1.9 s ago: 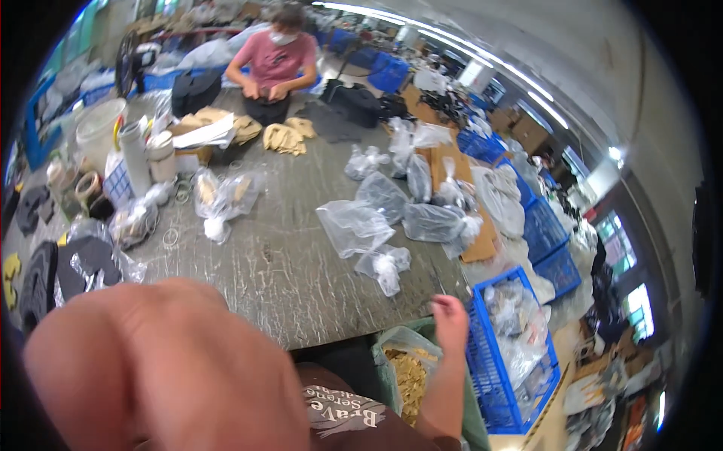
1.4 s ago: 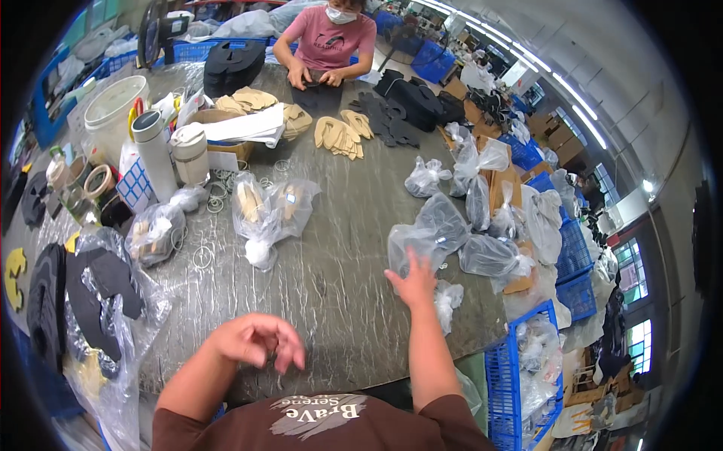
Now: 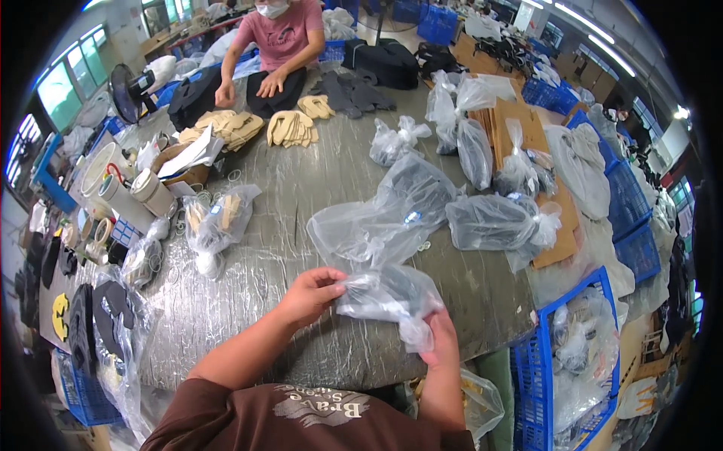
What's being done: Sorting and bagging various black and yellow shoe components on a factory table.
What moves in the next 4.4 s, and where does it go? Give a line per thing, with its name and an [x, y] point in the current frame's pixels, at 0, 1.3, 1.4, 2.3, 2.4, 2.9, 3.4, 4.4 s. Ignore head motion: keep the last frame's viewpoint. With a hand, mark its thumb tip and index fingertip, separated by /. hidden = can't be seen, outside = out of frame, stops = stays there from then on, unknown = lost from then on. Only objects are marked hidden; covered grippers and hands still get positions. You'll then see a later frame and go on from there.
small knotted plastic bag: [390, 300] [359, 161] stops
large open clear plastic bag: [386, 216] [395, 221] [395, 221] [400, 220] [400, 221] [383, 263] [385, 234] [385, 234]
knotted double bag of black parts: [523, 170] [523, 170] [523, 170] [536, 177] [551, 162] [449, 174] [309, 265] [492, 152]
left hand: [339, 290]/[344, 279] [334, 241]/[336, 241] [336, 243]/[336, 242] [344, 257]/[338, 248] [346, 258]/[340, 248] [369, 254]/[374, 242] [227, 271]/[252, 258] [306, 295]/[297, 270]
right hand: [436, 314]/[422, 298] [501, 266]/[505, 260] [503, 257]/[509, 248] [545, 161]/[554, 166] [564, 155]/[569, 156] [521, 182]/[500, 160] [382, 196]/[395, 172] [537, 139]/[531, 132]

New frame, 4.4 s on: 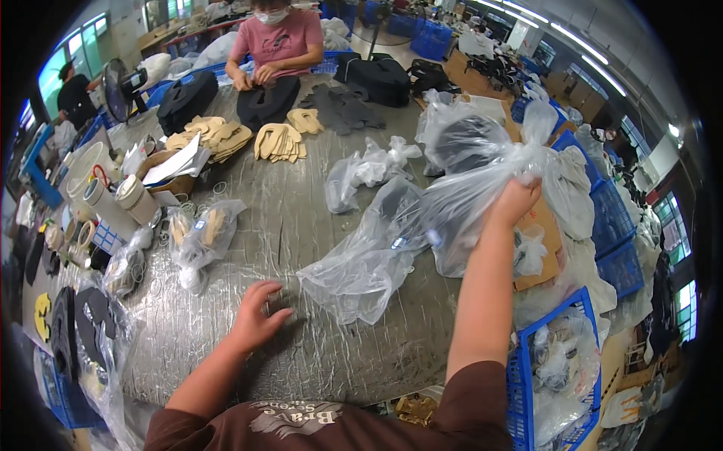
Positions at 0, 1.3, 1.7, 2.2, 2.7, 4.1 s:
large open clear plastic bag: [368, 256] [344, 242] [323, 243] [288, 268] [294, 249] [261, 244]
knotted double bag of black parts: [480, 178] [468, 187] stops
left hand: [289, 315]/[280, 288] [254, 192]/[255, 193] [285, 300]/[276, 266] [243, 297]/[233, 280] [295, 294]/[293, 290] [207, 147]/[207, 152]
right hand: [527, 168]/[521, 160] [435, 235]/[442, 212] [387, 252]/[398, 221] [358, 307]/[350, 279] [382, 260]/[382, 253] [277, 219]/[268, 198]

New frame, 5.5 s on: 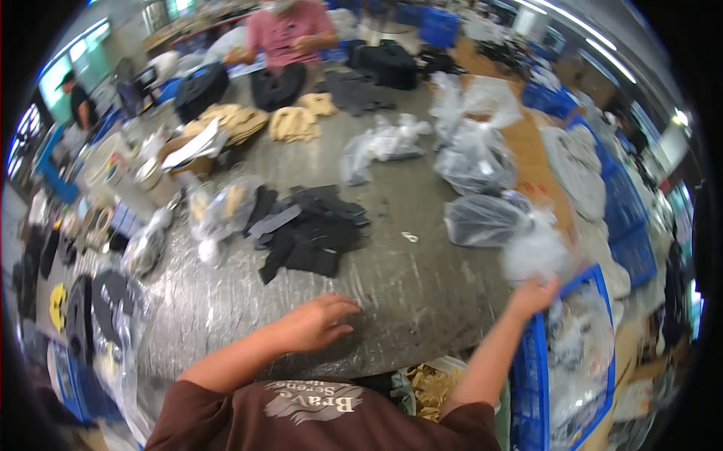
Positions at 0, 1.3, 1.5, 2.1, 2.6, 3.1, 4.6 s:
thick stack of wide black fabric panels: [315, 250] [274, 282] [256, 312] [259, 321] [250, 315] [265, 346] [270, 315]
white rubber band: hidden [275, 280] [275, 280] [279, 319] [276, 313] [261, 324] hidden
left hand: [346, 331]/[356, 311] [255, 292]/[248, 244] [253, 329]/[252, 267] [257, 325]/[256, 325] [265, 333]/[261, 329] [227, 327]/[227, 327] [231, 285]/[232, 284]
right hand: [529, 276]/[536, 270] [301, 308]/[303, 272] [287, 335]/[270, 283] [283, 346]/[275, 303] [276, 341]/[256, 300] [295, 365]/[271, 314] [287, 347]/[277, 289]

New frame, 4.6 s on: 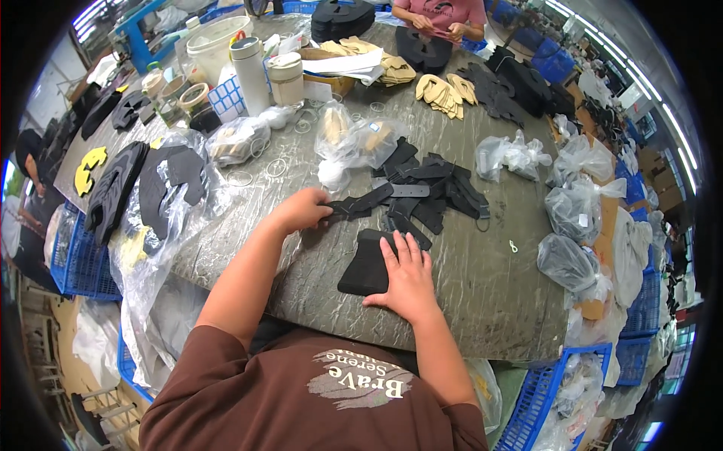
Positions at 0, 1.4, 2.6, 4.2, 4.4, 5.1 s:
curved black strip: hidden [458, 275] [432, 305] [389, 307] [377, 314] [369, 300]
curved dark gray strip: [352, 205] [365, 293] [366, 295] [298, 242] stops
left hand: [329, 217]/[328, 216] [337, 290]/[345, 285] [380, 310]/[387, 312] [360, 329]/[364, 322] [349, 316]/[353, 314] [332, 295]/[333, 289]
right hand: [366, 302]/[386, 241] [467, 280]/[474, 275] [437, 305]/[444, 298] [406, 304]/[412, 295] [403, 310]/[411, 294] [395, 311]/[401, 305]

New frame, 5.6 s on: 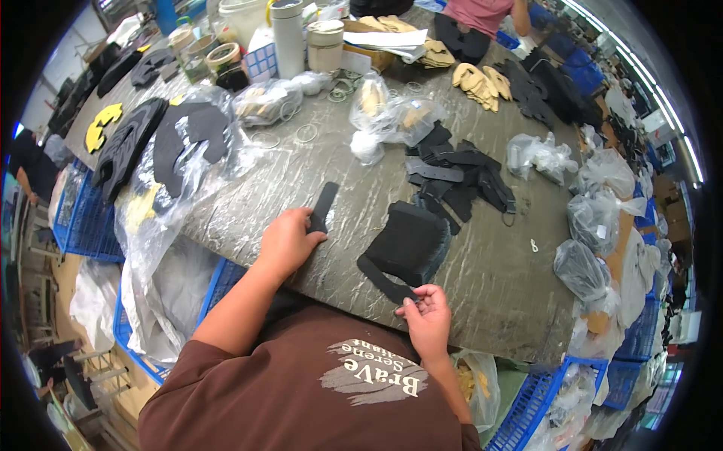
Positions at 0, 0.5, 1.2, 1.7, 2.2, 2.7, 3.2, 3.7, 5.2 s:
curved black strip: [387, 283] [425, 253] [426, 257] [469, 283] [513, 265] [498, 248] [486, 255] [493, 244] [492, 258]
curved dark gray strip: [322, 209] [380, 229] [415, 255] [458, 286] hidden hidden hidden hidden hidden
gray strip with holes: [434, 170] [434, 170] [434, 170] [434, 170] [435, 175] [426, 166] [480, 249] hidden hidden
left hand: [320, 236]/[308, 218] [366, 255]/[370, 256] [407, 279]/[409, 275] [428, 292]/[433, 281] [401, 176]/[411, 165] [398, 178]/[405, 165] [461, 235]/[466, 234] [435, 180]/[431, 169] [467, 254]/[483, 241]
right hand: [407, 301]/[414, 291] [421, 288]/[429, 272] [413, 292]/[421, 276] [462, 283]/[469, 274] [517, 264]/[520, 264] [504, 260]/[508, 253] [504, 255]/[491, 250] [487, 265]/[493, 253] [480, 267]/[488, 254]

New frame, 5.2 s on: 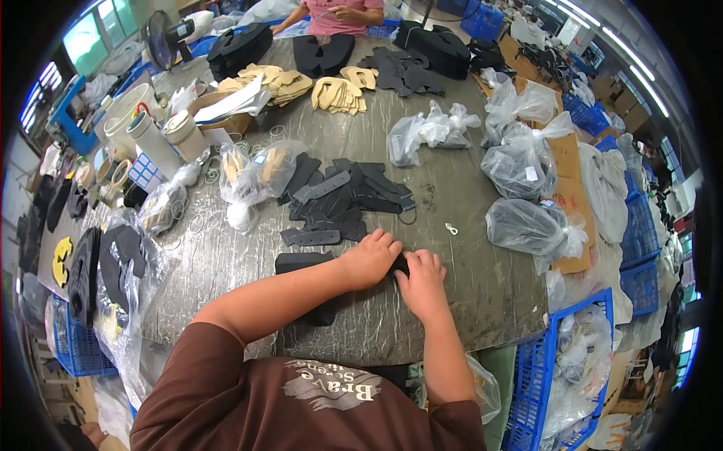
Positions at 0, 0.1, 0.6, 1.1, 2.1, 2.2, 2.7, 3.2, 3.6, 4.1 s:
curved black strip: [401, 264] [403, 261] [414, 238] [449, 230] [450, 241] [463, 236] [419, 227] [424, 237] stops
left hand: [384, 266]/[397, 245] [388, 266]/[402, 244] [382, 199]/[394, 186] [420, 216]/[421, 207] [411, 254]/[414, 245] [402, 266]/[402, 259] [384, 341]/[385, 336] [416, 307]/[425, 306] unknown
right hand: [401, 273]/[405, 257] [402, 271]/[406, 256] [425, 251]/[427, 240] [437, 241]/[447, 234] [449, 254]/[456, 244] [457, 250]/[465, 238] [423, 243]/[430, 214] [466, 362]/[463, 360] [457, 374]/[457, 376] [348, 250]/[343, 219]

